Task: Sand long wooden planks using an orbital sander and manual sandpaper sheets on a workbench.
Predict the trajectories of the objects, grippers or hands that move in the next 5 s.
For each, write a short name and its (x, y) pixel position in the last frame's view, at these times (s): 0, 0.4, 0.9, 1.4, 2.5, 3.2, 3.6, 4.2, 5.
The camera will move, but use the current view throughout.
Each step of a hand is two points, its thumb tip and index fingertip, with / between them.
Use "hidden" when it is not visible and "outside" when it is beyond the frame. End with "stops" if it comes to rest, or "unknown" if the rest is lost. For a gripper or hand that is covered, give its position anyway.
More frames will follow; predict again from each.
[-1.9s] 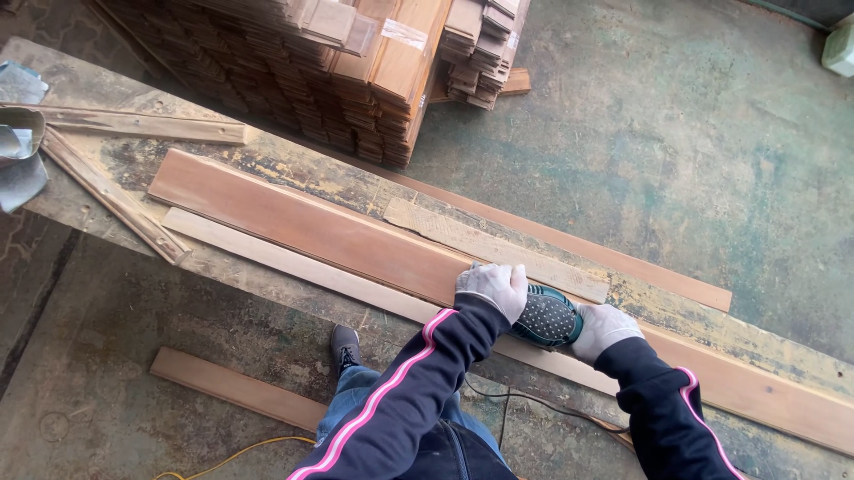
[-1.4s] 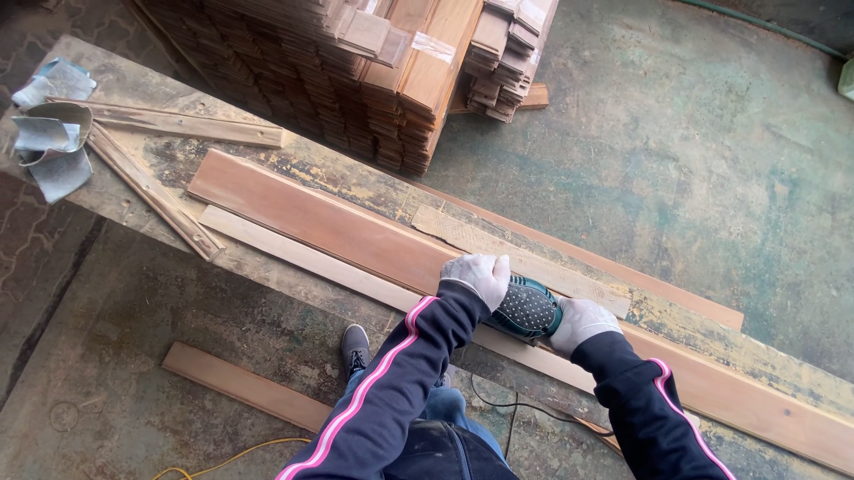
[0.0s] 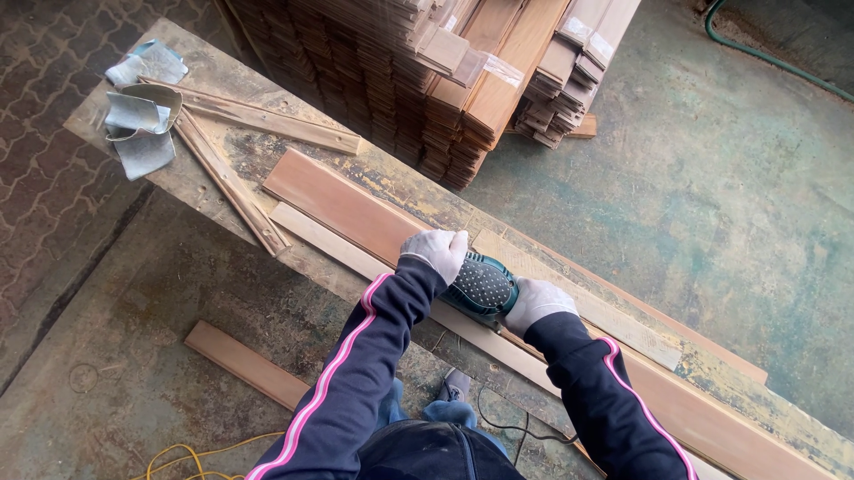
teal orbital sander: (480, 285) (448, 270) (404, 245) (410, 244) (557, 318) (526, 298) (526, 295) (467, 274) (422, 245)
left hand: (462, 231)/(457, 249) (431, 215)/(427, 234) (388, 189)/(388, 207) (392, 188)/(392, 206) (545, 263)/(532, 278) (513, 243)/(501, 259) (513, 240)/(502, 257) (452, 220)/(446, 236) (406, 190)/(403, 209)
right hand: (498, 312)/(509, 298) (467, 296)/(476, 280) (426, 275)/(437, 256) (434, 273)/(441, 257) (570, 346)/(586, 338) (543, 324)/(554, 312) (537, 322)/(548, 306) (489, 300)/(496, 286) (448, 270)/(454, 259)

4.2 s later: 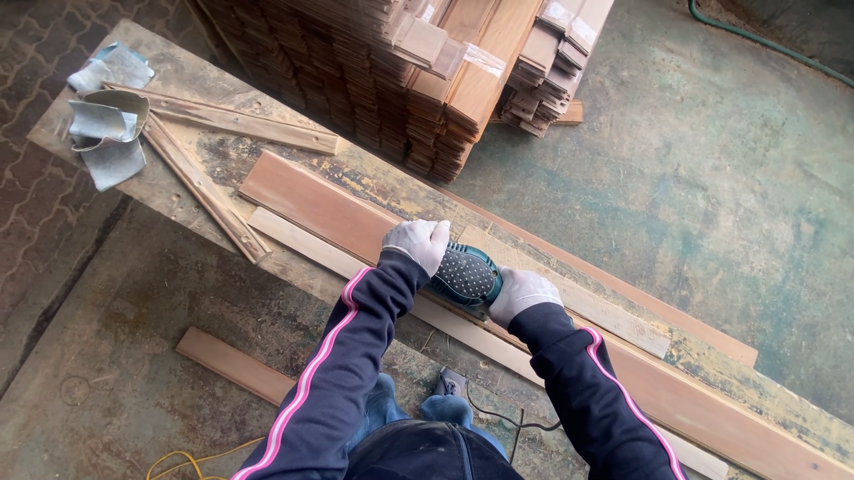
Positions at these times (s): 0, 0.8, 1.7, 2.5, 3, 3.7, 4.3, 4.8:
teal orbital sander: (463, 275) (416, 247) (535, 293) (689, 378) (694, 386) (637, 341) (584, 313) (526, 277)
left hand: (445, 221)/(440, 236) (396, 192)/(395, 211) (518, 239)/(505, 257) (672, 324)/(653, 339) (679, 336)/(659, 350) (620, 289)/(603, 303) (562, 261)/(550, 275) (504, 225)/(496, 240)
right hand: (487, 300)/(492, 285) (443, 272)/(449, 260) (556, 321)/(564, 305) (696, 400)/(701, 381) (701, 412)/(705, 393) (649, 371)/(660, 352) (604, 345)/(612, 325) (547, 309)/(559, 294)

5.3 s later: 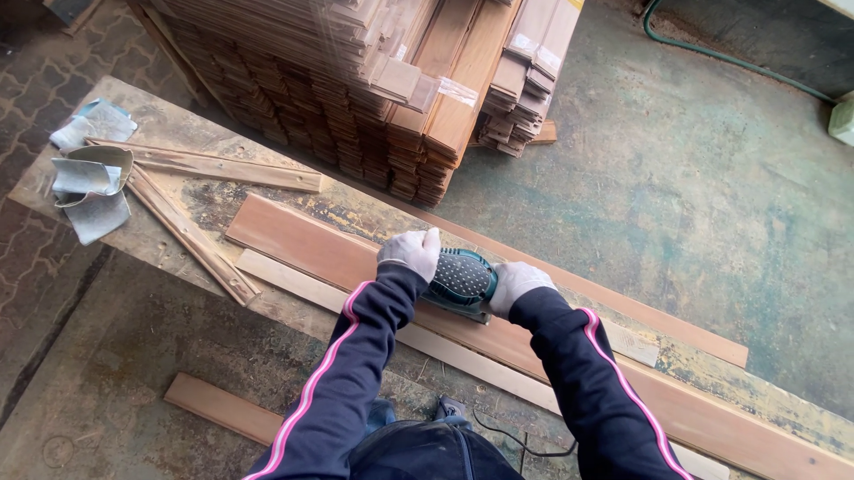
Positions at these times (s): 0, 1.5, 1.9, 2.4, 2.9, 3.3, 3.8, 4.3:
teal orbital sander: (459, 277) (640, 381) (652, 396) (607, 376) (526, 340) (465, 313) (459, 315) (547, 356)
left hand: (433, 228)/(429, 245) (621, 329)/(606, 343) (633, 345)/(617, 357) (591, 326)/(577, 337) (514, 288)/(498, 301) (449, 264)/(440, 278) (440, 264)/(432, 280) (527, 306)/(512, 320)
right hand: (483, 308)/(492, 291) (649, 407)/(669, 398) (660, 421)/(669, 403) (623, 402)/(634, 389) (548, 372)/(557, 357) (491, 341)/(497, 326) (482, 346)/(491, 329) (558, 385)/(577, 370)

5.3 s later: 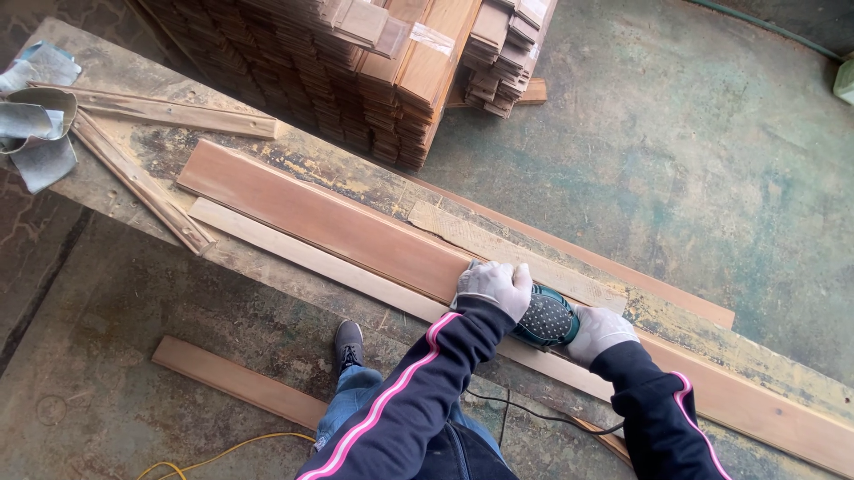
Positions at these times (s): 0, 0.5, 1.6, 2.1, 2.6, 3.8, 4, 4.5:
teal orbital sander: (542, 317) (483, 292) (348, 238) (285, 209) (251, 185) (369, 246) (395, 256) (463, 290)
left hand: (522, 265)/(510, 283) (463, 240)/(456, 255) (322, 184)/(326, 204) (253, 151)/(265, 175) (219, 127)/(231, 156) (342, 192)/(345, 211) (371, 203)/(370, 223) (443, 239)/(437, 255)
right hand: (548, 342)/(569, 328) (497, 315)/(512, 300) (368, 261)/(376, 244) (313, 233)/(320, 218) (276, 214)/(288, 196) (396, 267)/(399, 254) (420, 279)/(426, 267) (490, 312)/(492, 295)

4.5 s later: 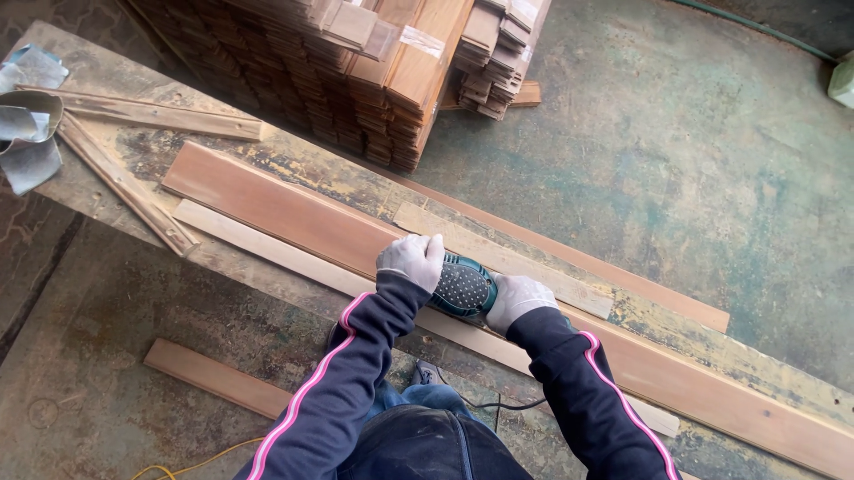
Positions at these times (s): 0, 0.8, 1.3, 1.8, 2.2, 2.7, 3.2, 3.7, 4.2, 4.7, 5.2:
teal orbital sander: (459, 287) (549, 326) (582, 340) (516, 311) (483, 290) (529, 306) (650, 348) (658, 354) (593, 342) (595, 345) (652, 364)
left hand: (438, 235)/(433, 252) (531, 274)/(519, 289) (565, 289)/(552, 304) (501, 263)/(489, 278) (468, 240)/(458, 258) (513, 253)/(500, 268) (636, 296)/(617, 307) (640, 304)/(622, 316) (572, 291)/(558, 302) (571, 285)/(554, 301) (637, 311)/(618, 322)
right hand: (485, 308)/(487, 291) (561, 354)/(577, 338) (592, 368)/(604, 352) (545, 334)/(548, 325) (514, 316)/(511, 300) (558, 332)/(555, 315) (662, 376)/(669, 356) (668, 384)/(671, 358) (620, 371)/(626, 356) (616, 376)/(621, 354) (661, 394)/(671, 375)

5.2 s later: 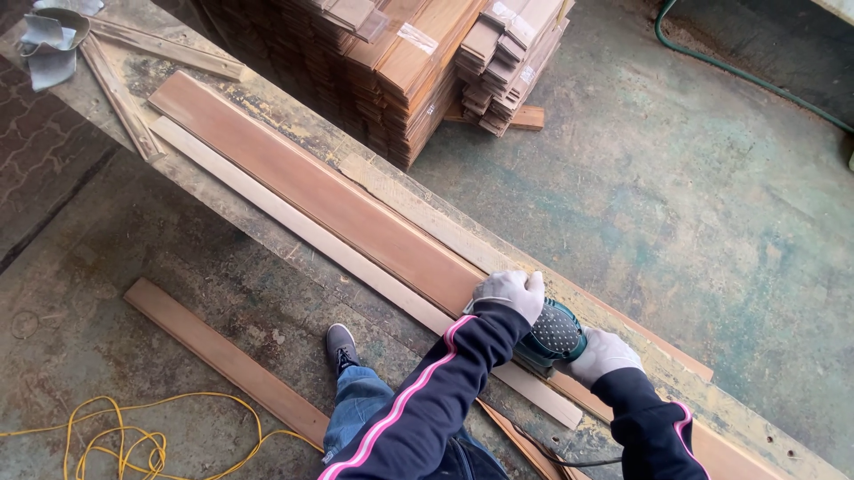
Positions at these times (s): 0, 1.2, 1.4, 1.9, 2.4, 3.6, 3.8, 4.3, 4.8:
teal orbital sander: (550, 331) (461, 264) (445, 252) (407, 230) (357, 197) (332, 189) (383, 214) (469, 277) (523, 329)
left hand: (536, 271)/(525, 286) (443, 208)/(441, 224) (427, 194)/(425, 212) (391, 172)/(391, 191) (341, 140)/(346, 160) (319, 144)/(324, 160) (373, 160)/(375, 180) (461, 219)/(453, 237) (509, 265)/(500, 280)
right hand: (554, 363)/(573, 350) (469, 298)/(486, 280) (453, 286)/(476, 272) (414, 264)/(437, 251) (360, 228)/(384, 216) (357, 216)/(363, 214) (403, 238)/(412, 234) (474, 303)/(497, 302) (523, 358)/(544, 349)

